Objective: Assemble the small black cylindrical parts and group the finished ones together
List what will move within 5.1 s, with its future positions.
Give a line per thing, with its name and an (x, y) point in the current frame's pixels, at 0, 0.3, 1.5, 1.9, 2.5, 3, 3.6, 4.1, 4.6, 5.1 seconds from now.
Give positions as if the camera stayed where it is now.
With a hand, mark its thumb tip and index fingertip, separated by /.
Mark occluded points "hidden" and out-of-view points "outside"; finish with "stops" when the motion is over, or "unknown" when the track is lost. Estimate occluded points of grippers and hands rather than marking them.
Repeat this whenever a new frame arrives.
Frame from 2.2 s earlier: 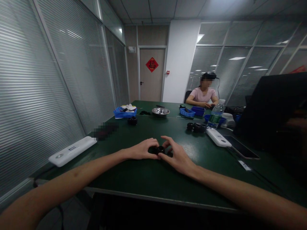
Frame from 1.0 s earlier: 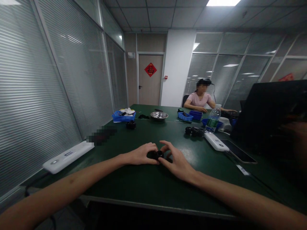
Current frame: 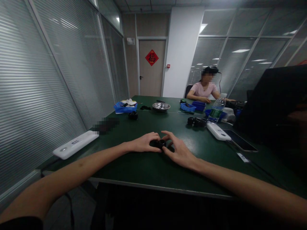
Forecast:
right hand: (164, 148)/(161, 133) (163, 148)/(162, 133) (163, 149)/(161, 133) (163, 148)/(161, 133) (163, 148)/(162, 133) (162, 148)/(162, 133) (164, 148)/(160, 134) (164, 147)/(161, 135) (171, 140)/(168, 135) (171, 141)/(168, 135)

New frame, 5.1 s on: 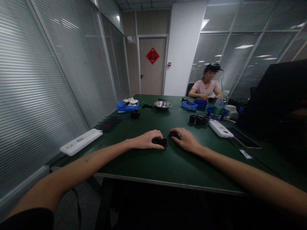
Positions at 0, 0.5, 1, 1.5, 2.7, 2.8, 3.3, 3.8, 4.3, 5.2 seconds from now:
black cylindrical assembly: (161, 142) (161, 143) (161, 142) (182, 131) (195, 120) stops
black cylindrical assembly: (136, 113) (136, 113) (136, 113) (136, 113) (136, 113) (136, 113) (135, 115) (139, 116) (166, 142) (164, 141)
left hand: (164, 150)/(163, 143) (164, 149)/(163, 143) (164, 149)/(165, 143) (163, 149)/(166, 138) (158, 135)/(158, 133) (147, 124)/(148, 123) (136, 115)/(137, 110) (140, 116)/(141, 115) (166, 145)/(167, 144) (168, 152)/(165, 142)
right hand: (173, 138)/(170, 133) (173, 138)/(170, 133) (167, 146)/(162, 139) (177, 136)/(174, 131) (190, 124)/(190, 126) (177, 134)/(178, 137) (172, 139)/(173, 142) (172, 139)/(173, 142) (175, 137)/(172, 137) (168, 145)/(168, 140)

